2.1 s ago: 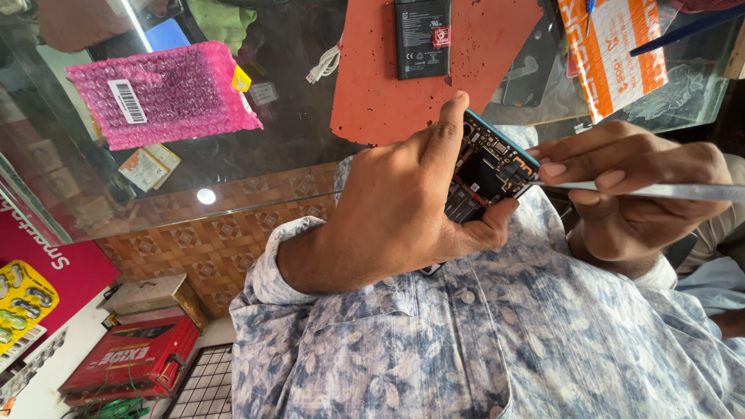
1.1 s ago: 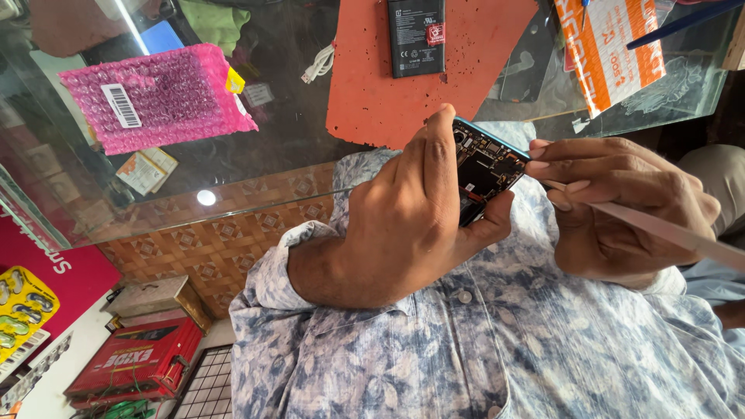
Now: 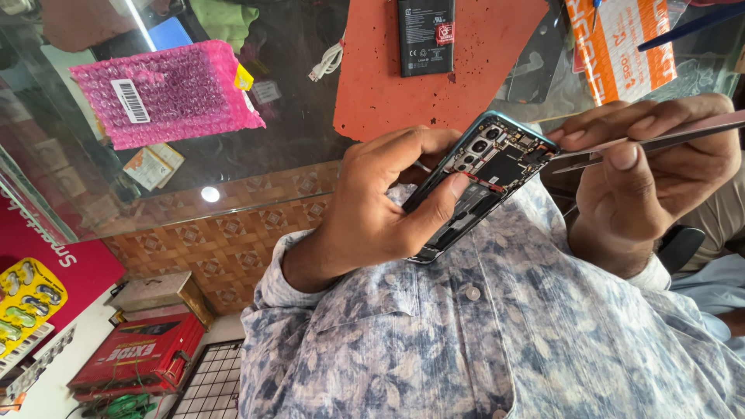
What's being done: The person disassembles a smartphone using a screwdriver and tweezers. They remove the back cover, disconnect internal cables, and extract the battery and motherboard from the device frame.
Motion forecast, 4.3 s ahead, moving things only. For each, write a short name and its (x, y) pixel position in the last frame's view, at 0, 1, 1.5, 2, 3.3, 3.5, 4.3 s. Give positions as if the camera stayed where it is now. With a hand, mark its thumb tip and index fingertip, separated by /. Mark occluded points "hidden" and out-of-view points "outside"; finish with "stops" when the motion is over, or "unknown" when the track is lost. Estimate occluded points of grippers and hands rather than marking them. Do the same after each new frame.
opened smartphone: (475, 189) (474, 184) (466, 94) (482, 71) (459, 59) (457, 59) (469, 65)
metal tweezers: (652, 142) (640, 100) (597, 81) (551, 69) (477, 111) (482, 111) (484, 115)
left hand: (462, 179)/(466, 146) (455, 176)/(468, 140) (442, 87)/(440, 55) (443, 59)/(466, 37) (431, 63)/(440, 30) (432, 62)/(439, 27) (443, 71)/(450, 34)
right hand: (624, 136)/(651, 124) (604, 96)/(623, 86) (554, 105)/(546, 102) (502, 88)/(507, 68) (464, 103)/(482, 74) (470, 98)/(483, 90) (468, 101)/(481, 93)

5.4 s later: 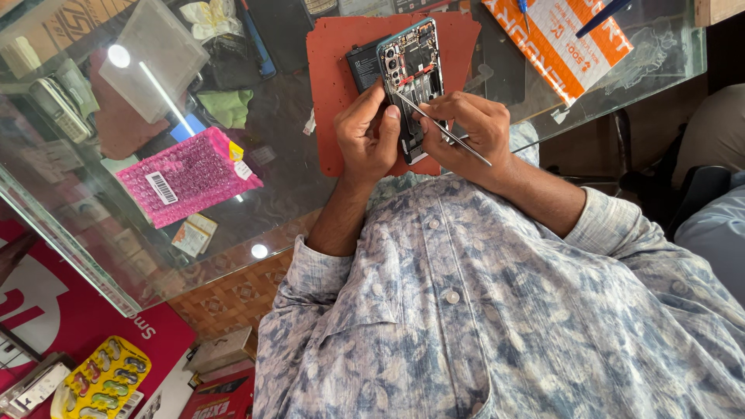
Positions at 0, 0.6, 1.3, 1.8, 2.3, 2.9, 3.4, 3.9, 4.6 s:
opened smartphone: (414, 91) (413, 93) (415, 93) (408, 98) (302, 120) (310, 127) (366, 136) (365, 123) (365, 127)
metal tweezers: (442, 129) (441, 128) (443, 131) (482, 128) (476, 25) (467, 44) stops
black phone battery: (365, 68) (365, 68) (365, 68) (365, 68) (365, 68) (374, 66) (376, 50) (379, 27) (379, 27)
blue screwdriver: (523, 7) (523, 7) (523, 7) (523, 7) (523, 7) (523, 7) hidden hidden (404, 62)
left hand: (391, 106)/(389, 70) (391, 107)/(387, 72) (392, 108)/(387, 72) (384, 107)/(383, 74) (274, 126)/(278, 92) (280, 133)/(281, 101) (346, 124)/(356, 94) (401, 137)/(353, 87) (405, 145)/(363, 100)
right hand: (423, 121)/(426, 109) (421, 120)/(424, 108) (423, 121)/(428, 113) (462, 96)/(457, 98) (463, 84)/(477, 31) (371, 96)/(399, 46) unknown

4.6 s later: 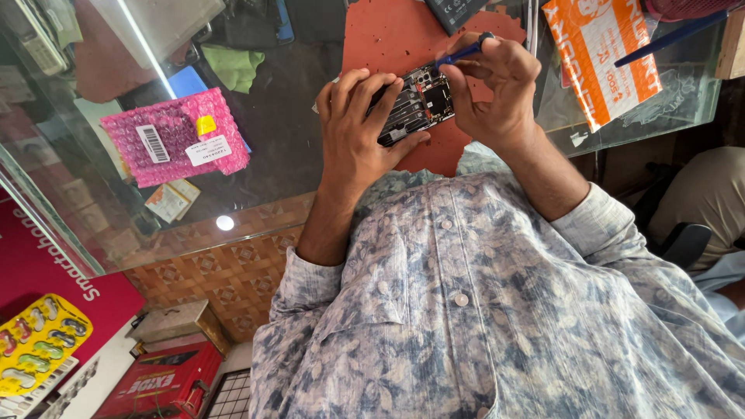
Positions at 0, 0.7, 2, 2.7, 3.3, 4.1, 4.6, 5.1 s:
opened smartphone: (393, 112) (397, 111) (393, 111) (393, 109) (408, 107) stops
blue screwdriver: (461, 54) (430, 63) (429, 61) (435, 52) (475, 36) (484, 32) (498, 29) (496, 32)
left hand: (429, 138)/(399, 84) (430, 137)/(396, 85) (430, 133)/(396, 83) (430, 135)/(397, 84) (415, 76)/(410, 69) (408, 70)/(401, 62) (388, 55)/(380, 56) (396, 60)/(394, 58)
right hand: (448, 67)/(492, 41) (425, 72)/(452, 55) (419, 66)/(444, 46) (432, 63)/(452, 25) (456, 47)/(498, 9) (466, 47)/(526, 1) (483, 39)/outside (479, 47)/(546, 4)

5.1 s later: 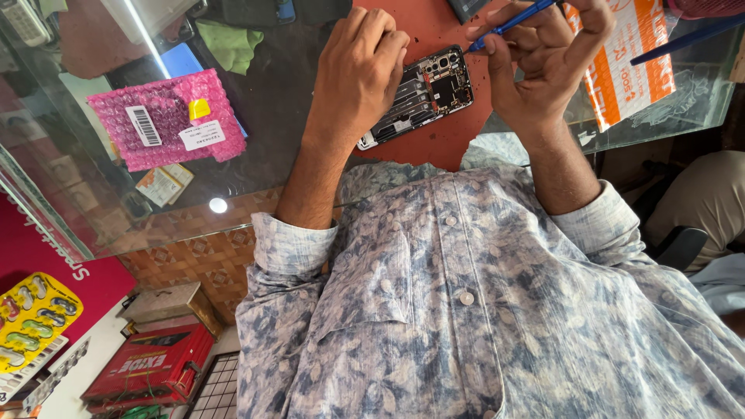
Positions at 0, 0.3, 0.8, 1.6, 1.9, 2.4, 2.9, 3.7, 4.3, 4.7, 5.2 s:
opened smartphone: (412, 98) (413, 96) (419, 90) (459, 139) (457, 144) (429, 85) (423, 90) (425, 89) stops
blue screwdriver: (514, 21) (525, 16) (556, 25) (649, 65) (647, 67) (524, 39) (475, 30) (441, 46) (444, 30) (436, 40) (454, 19)
left hand: (403, 46)/(402, 44) (399, 61)/(390, 49) (397, 73)/(389, 73) (418, 131)/(408, 121) (420, 141)/(407, 130) (413, 67)/(407, 66) (406, 71)/(408, 61) (407, 80)/(418, 67) stops
right hand: (493, 36)/outside (505, 31)/outside (541, 38)/outside (622, 86)/(729, 36) (624, 86)/(708, 31) (498, 56)/(583, 27) (458, 43)/(508, 18) (436, 49)/(462, 30) (441, 38)/(459, 5) (442, 45)/(449, 17) (444, 41)/(468, 2)

